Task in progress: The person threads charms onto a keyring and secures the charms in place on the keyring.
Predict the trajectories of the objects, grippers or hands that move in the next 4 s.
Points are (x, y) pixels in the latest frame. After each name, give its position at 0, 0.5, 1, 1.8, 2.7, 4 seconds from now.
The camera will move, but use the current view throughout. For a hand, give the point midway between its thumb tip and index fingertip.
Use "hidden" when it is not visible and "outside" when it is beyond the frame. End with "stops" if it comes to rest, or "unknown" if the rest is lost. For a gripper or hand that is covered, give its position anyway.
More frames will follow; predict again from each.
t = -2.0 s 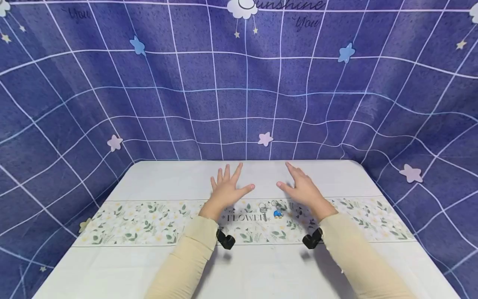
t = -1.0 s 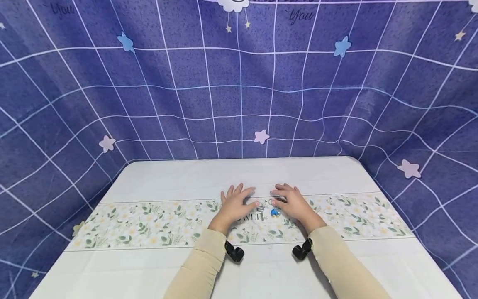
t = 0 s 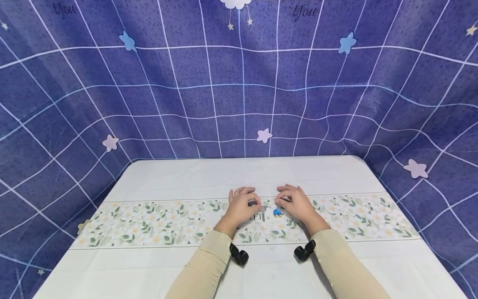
keyring with blue charm: (277, 210) (278, 208) (277, 207) (278, 199) (278, 199) (272, 206)
left hand: (255, 206) (255, 201) (255, 199) (255, 197) (255, 192) (256, 195)
right hand: (271, 201) (272, 197) (272, 197) (272, 192) (270, 188) (262, 198)

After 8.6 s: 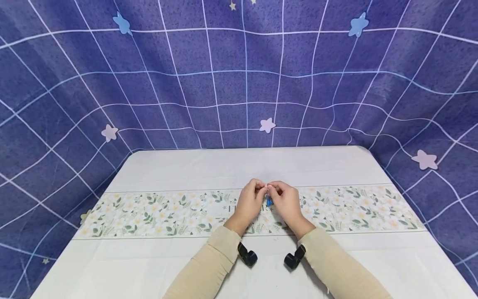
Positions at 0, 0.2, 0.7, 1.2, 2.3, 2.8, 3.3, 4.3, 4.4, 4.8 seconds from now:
right hand: (263, 186) (261, 186) (260, 192) (261, 196) (261, 199) (261, 195) stops

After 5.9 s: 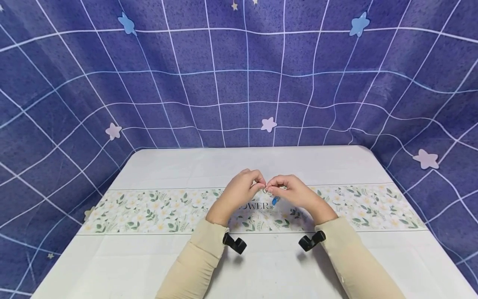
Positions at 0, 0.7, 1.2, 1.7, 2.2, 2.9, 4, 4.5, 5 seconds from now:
silver key with small ring: (264, 192) (265, 191) (265, 188) (266, 184) (267, 183) (266, 182) (263, 183) stops
keyring with blue charm: (274, 199) (274, 198) (276, 196) (277, 194) (278, 190) (274, 188) (272, 186) stops
left hand: (259, 185) (259, 184) (260, 182) (261, 177) (261, 177) (258, 172) stops
right hand: (263, 190) (262, 189) (263, 187) (266, 185) (265, 180) (267, 172) (267, 173) (267, 173) (262, 176)

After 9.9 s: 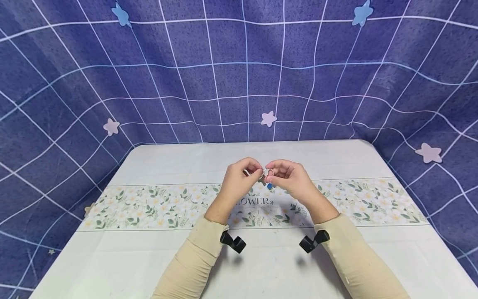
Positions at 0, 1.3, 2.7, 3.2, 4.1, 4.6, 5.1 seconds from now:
silver key with small ring: (263, 179) (264, 178) (265, 176) (264, 177) (260, 176) (253, 172) (244, 166)
left hand: (256, 169) (256, 170) (258, 170) (260, 178) (250, 177) (239, 170) (231, 161)

